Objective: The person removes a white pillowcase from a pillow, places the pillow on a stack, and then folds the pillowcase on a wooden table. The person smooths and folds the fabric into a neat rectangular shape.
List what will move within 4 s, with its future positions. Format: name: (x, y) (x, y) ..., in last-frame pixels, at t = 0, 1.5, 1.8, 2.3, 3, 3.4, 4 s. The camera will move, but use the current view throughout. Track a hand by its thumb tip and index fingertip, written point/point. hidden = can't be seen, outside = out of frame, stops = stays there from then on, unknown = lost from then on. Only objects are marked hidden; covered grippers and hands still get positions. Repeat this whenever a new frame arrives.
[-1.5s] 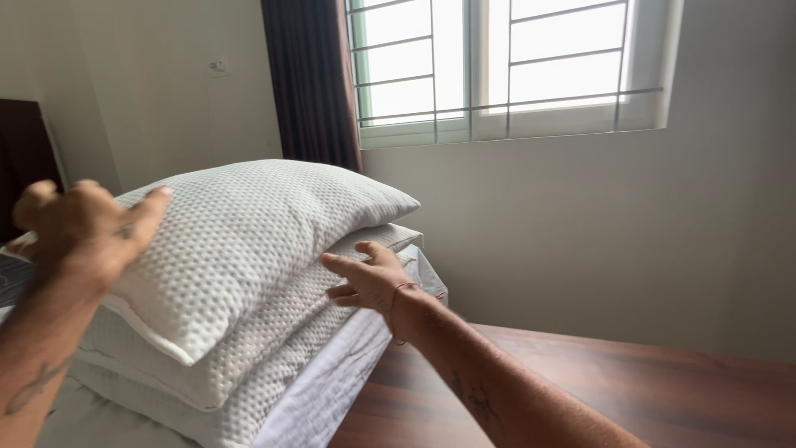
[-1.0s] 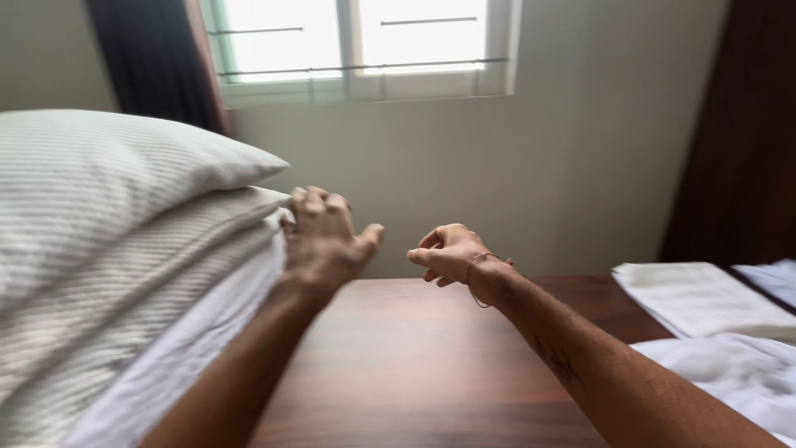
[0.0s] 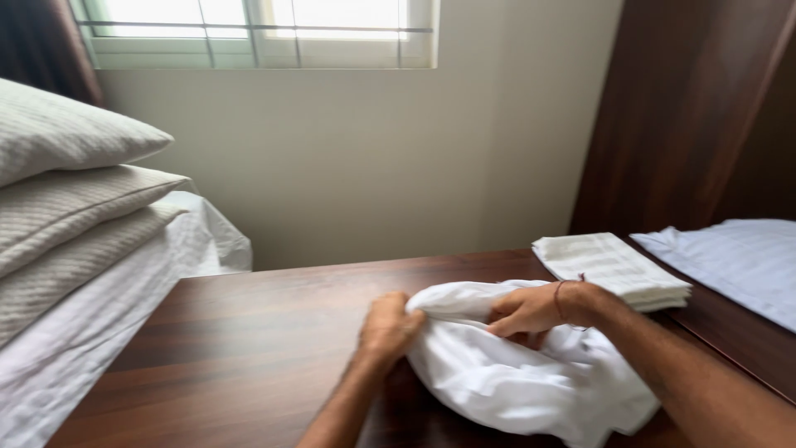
white striped pillowcase: (522, 363) (410, 291) (383, 303) (371, 313) (356, 311) (344, 318) (347, 332)
left hand: (417, 313)/(407, 311) (342, 312)/(343, 283) (256, 315)/(264, 283) (256, 345)/(265, 310) (245, 329)/(228, 316) (250, 353)/(245, 323) (241, 376)/(240, 349)
right hand: (489, 336)/(493, 339) (427, 294)/(429, 276) (445, 300)/(447, 282) (446, 312)/(445, 295) (422, 330)/(420, 315) (433, 369)/(442, 357) (476, 334)/(485, 315)

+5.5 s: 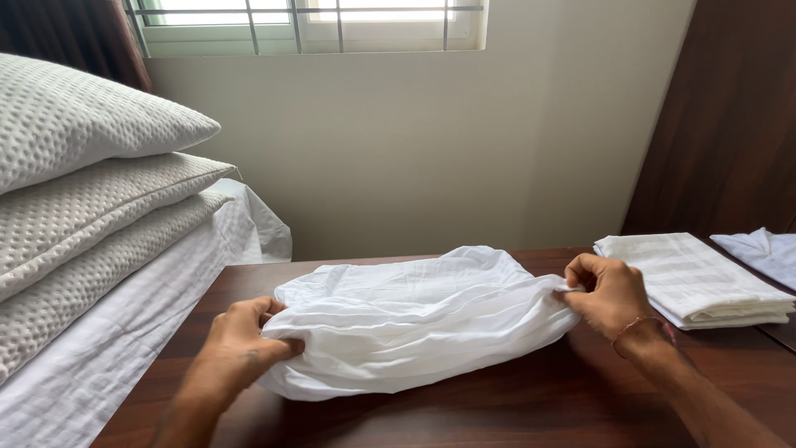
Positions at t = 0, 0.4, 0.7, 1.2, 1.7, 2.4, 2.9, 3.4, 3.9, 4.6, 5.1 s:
white striped pillowcase: (417, 324) (418, 314) (426, 317) (434, 307) (438, 321) (444, 348) (381, 353) (419, 357) (406, 342) (384, 333) (374, 326)
left hand: (292, 350)/(289, 320) (270, 306)/(267, 281) (281, 309)/(301, 302) (280, 357)/(300, 296) (302, 332)/(313, 298) (339, 342)/(312, 319) (294, 364)/(257, 385) (349, 349)/(321, 373) (338, 334)/(314, 305) (318, 340)/(296, 312) (317, 342)/(293, 315)
right hand: (559, 293)/(570, 292) (579, 301)/(543, 297) (579, 299)/(558, 296) (591, 266)/(572, 251) (607, 286)/(587, 283) (560, 284)/(542, 276) (495, 365)/(483, 353) (581, 287)/(595, 305) (552, 308)/(561, 280) (535, 334)/(541, 340) (571, 243)/(551, 250)

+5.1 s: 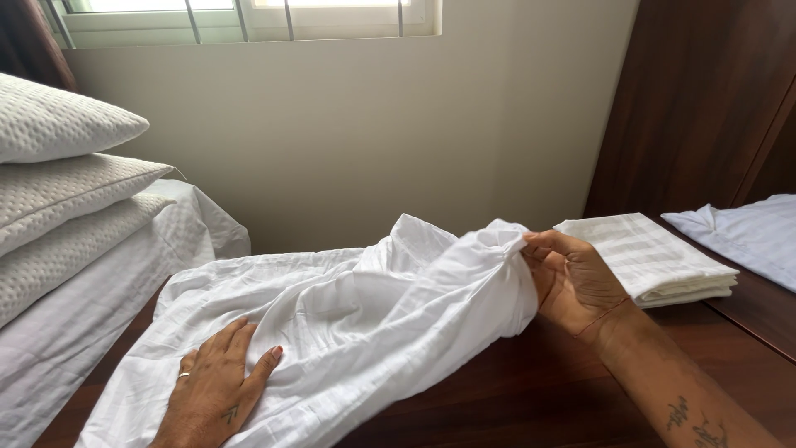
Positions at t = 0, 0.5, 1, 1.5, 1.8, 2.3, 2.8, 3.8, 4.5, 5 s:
white striped pillowcase: (330, 333) (369, 345) (376, 350) (385, 352) (391, 352) (387, 356) (375, 352) (367, 364) (373, 335) (366, 313)
left hand: (272, 354)/(247, 326) (269, 357)/(249, 320) (204, 346)/(182, 331) (169, 354)/(134, 337) (186, 333)/(154, 343) (170, 362)/(125, 359) (126, 338)/(110, 333) (116, 354)/(85, 346) (89, 328)/(125, 304) (147, 251)/(181, 259)
right hand: (529, 232)/(511, 240) (575, 310)/(579, 314) (529, 281)/(548, 283) (548, 299)/(547, 287) (523, 280)/(543, 274) (569, 264)/(563, 279) (572, 252)/(569, 254) (502, 322)/(501, 288) (544, 232)/(543, 261) (515, 180)/(505, 184)

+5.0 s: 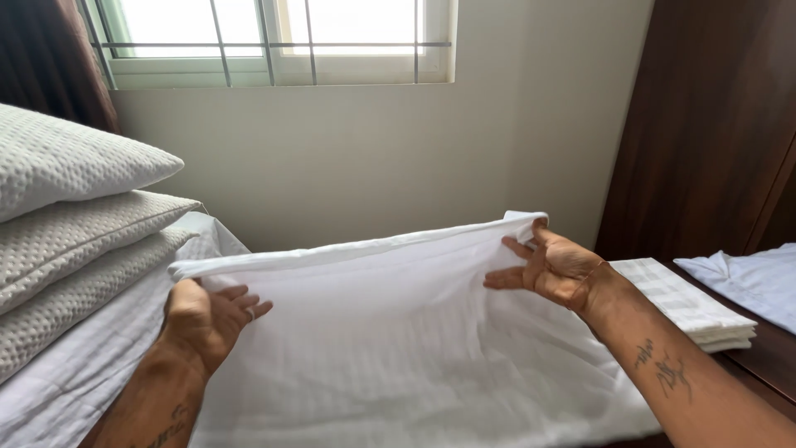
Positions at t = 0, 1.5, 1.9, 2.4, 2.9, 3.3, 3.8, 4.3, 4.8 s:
white striped pillowcase: (392, 342) (378, 388) (394, 402) (405, 383) (411, 370) (412, 387) (409, 371) (401, 351) (415, 354)
left hand: (193, 275)/(219, 284) (167, 447)/(141, 424) outside (259, 316)/(228, 326) (265, 311)/(256, 310) (234, 341)/(231, 355) (271, 298)/(257, 314) (246, 299)/(240, 296) (287, 323)/(263, 307)
right hand: (538, 220)/(527, 222) (591, 368)/(599, 377) (651, 419)/(672, 417) (433, 351)/(441, 335) (422, 352)/(441, 316) (443, 380)/(461, 359) (502, 277)/(515, 289) (533, 279)/(543, 278) (507, 303)/(523, 287)

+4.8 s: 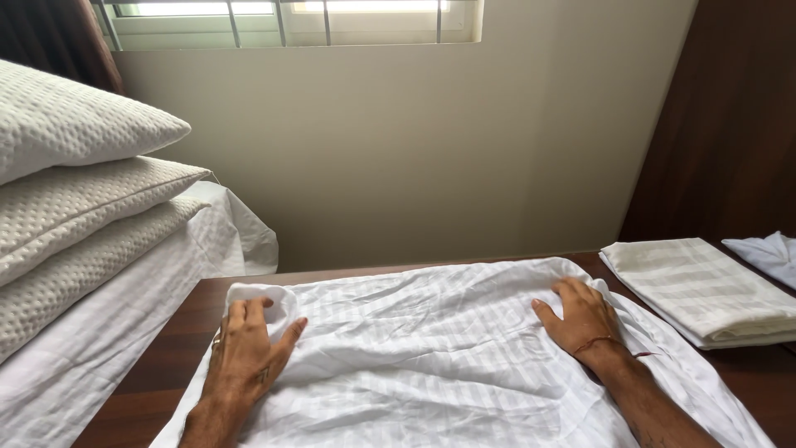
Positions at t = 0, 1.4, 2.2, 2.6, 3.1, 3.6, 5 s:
white striped pillowcase: (435, 357) (429, 360) (432, 373) (424, 369) (398, 360) (409, 346) (406, 353)
left hand: (293, 321)/(266, 303) (270, 333)/(237, 312) (305, 361)/(277, 325) (295, 373)/(272, 339) (517, 321)/(514, 303) (573, 279)/(573, 289) (556, 322)/(563, 281)
right hand: (539, 301)/(557, 282) (550, 303)/(579, 292) (591, 299)/(591, 289) (618, 310)/(629, 307) (610, 294)/(617, 294) (630, 300)/(617, 280) (584, 312)/(582, 303)

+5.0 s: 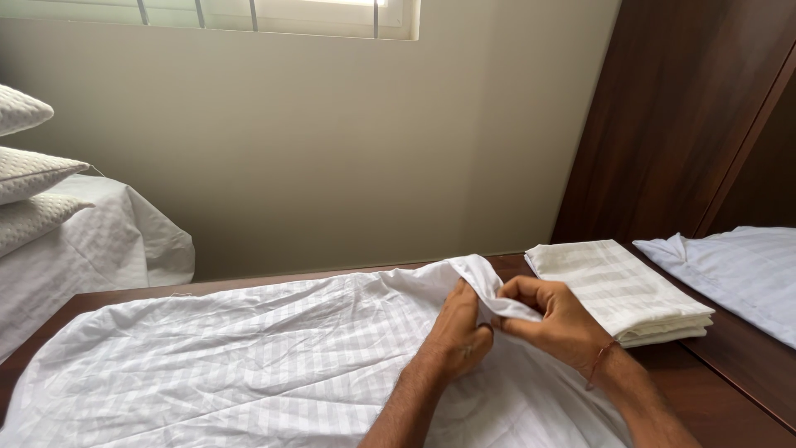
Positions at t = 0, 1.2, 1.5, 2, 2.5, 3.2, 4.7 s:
white striped pillowcase: (317, 367) (312, 378) (314, 376) (328, 375) (349, 372) stops
left hand: (476, 327)/(484, 283) (417, 266)/(445, 269) (446, 264)/(457, 262) (470, 288)/(452, 270) (461, 313)/(463, 290) (482, 323)/(466, 316) (484, 323)/(448, 270)
right hand: (501, 316)/(500, 306) (487, 321)/(529, 372) (483, 342)/(516, 382) (507, 362)/(524, 369) (594, 357)/(586, 335) (544, 303)/(537, 296) (536, 362)/(571, 385)

